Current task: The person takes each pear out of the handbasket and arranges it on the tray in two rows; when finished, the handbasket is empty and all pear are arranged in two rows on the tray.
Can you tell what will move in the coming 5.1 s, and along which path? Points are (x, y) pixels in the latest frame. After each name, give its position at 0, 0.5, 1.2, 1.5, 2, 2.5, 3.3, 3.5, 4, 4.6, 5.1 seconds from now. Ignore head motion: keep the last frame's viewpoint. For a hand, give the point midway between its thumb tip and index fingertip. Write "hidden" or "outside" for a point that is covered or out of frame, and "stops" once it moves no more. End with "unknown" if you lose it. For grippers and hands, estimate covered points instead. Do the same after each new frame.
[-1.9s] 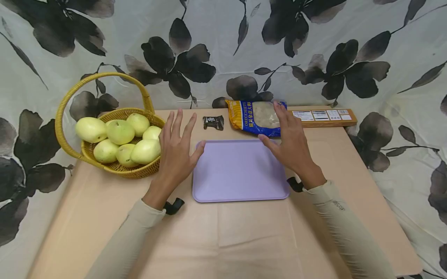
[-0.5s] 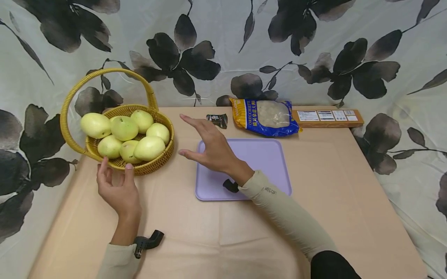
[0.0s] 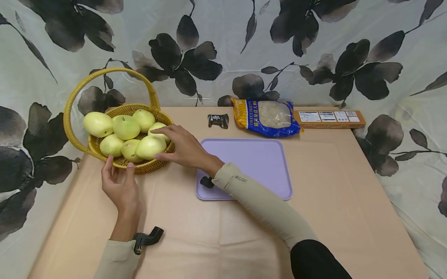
pale green pear: (151, 147) (150, 148) (168, 133) (191, 134) (207, 143) stops
pale green pear: (159, 131) (159, 131) (159, 131) (159, 131) (159, 131) (159, 131) (159, 131) (159, 131) (150, 137) (150, 137) (159, 129)
right hand: (150, 145) (141, 148) (163, 132) (187, 133) (202, 142) (205, 144) (177, 138) (165, 135) (146, 137) (146, 140) (154, 130)

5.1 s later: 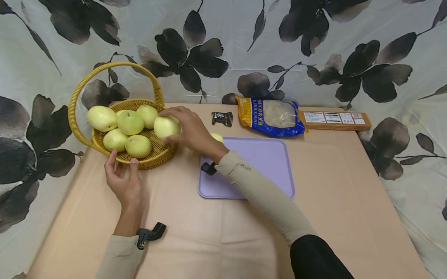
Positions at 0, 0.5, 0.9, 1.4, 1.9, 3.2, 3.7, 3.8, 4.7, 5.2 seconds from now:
pale green pear: (166, 127) (203, 124) (230, 131) (238, 144) (238, 142) (233, 143) stops
pale green pear: (131, 122) (131, 122) (131, 122) (131, 122) (131, 122) (131, 122) (131, 122) (129, 121) (143, 119) (177, 123)
right hand: (158, 127) (195, 124) (225, 131) (234, 143) (235, 140) (157, 124) (123, 121) (119, 121) (135, 117) (174, 121)

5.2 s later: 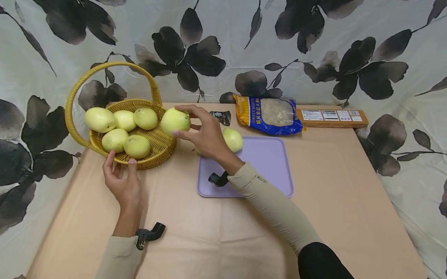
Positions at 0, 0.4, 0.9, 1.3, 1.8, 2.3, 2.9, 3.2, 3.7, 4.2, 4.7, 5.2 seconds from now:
pale green pear: (175, 122) (218, 126) (258, 133) (257, 141) stops
pale green pear: (137, 146) (137, 146) (137, 146) (137, 146) (137, 146) (137, 146) (137, 146) (137, 146) (135, 145) (138, 138) (159, 127) (201, 126)
right hand: (172, 120) (216, 124) (257, 130) (255, 137) (255, 135) (221, 120) (148, 130) (129, 139) (126, 146) (130, 137) (152, 125) (196, 125)

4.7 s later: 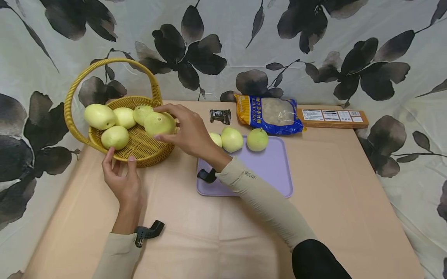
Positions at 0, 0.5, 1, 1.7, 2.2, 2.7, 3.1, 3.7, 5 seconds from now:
pale green pear: (159, 126) (201, 125) (249, 126) (281, 139) (278, 141) stops
pale green pear: (143, 115) (143, 115) (143, 115) (143, 115) (143, 115) (143, 115) (143, 115) (146, 115) (145, 129)
right hand: (152, 124) (196, 124) (248, 124) (281, 135) (278, 130) (225, 110) (170, 112) (138, 114) (139, 127)

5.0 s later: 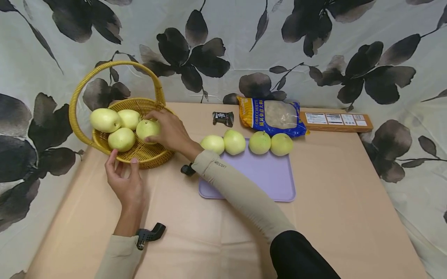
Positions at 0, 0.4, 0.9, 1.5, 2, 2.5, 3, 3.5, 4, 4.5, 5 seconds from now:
pale green pear: (148, 131) (172, 135) (211, 161) stops
pale green pear: (122, 139) (122, 139) (122, 139) (122, 139) (122, 139) (122, 139) (121, 139) (120, 140) (134, 142) (147, 137) (183, 147)
right hand: (142, 129) (168, 134) (207, 160) (207, 164) (198, 157) (143, 140) (118, 132) (116, 136) (130, 139) (143, 135) (183, 147)

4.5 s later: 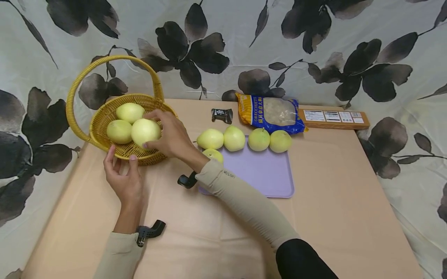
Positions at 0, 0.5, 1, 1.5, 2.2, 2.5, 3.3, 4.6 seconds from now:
pale green pear: (146, 133) (183, 143) (234, 154) (235, 160) stops
pale green pear: (119, 132) (119, 132) (119, 132) (119, 132) (119, 132) (119, 132) (119, 131) (149, 136)
right hand: (141, 131) (183, 143) (234, 155) (236, 160) (180, 137) (140, 128) (112, 126) (146, 136)

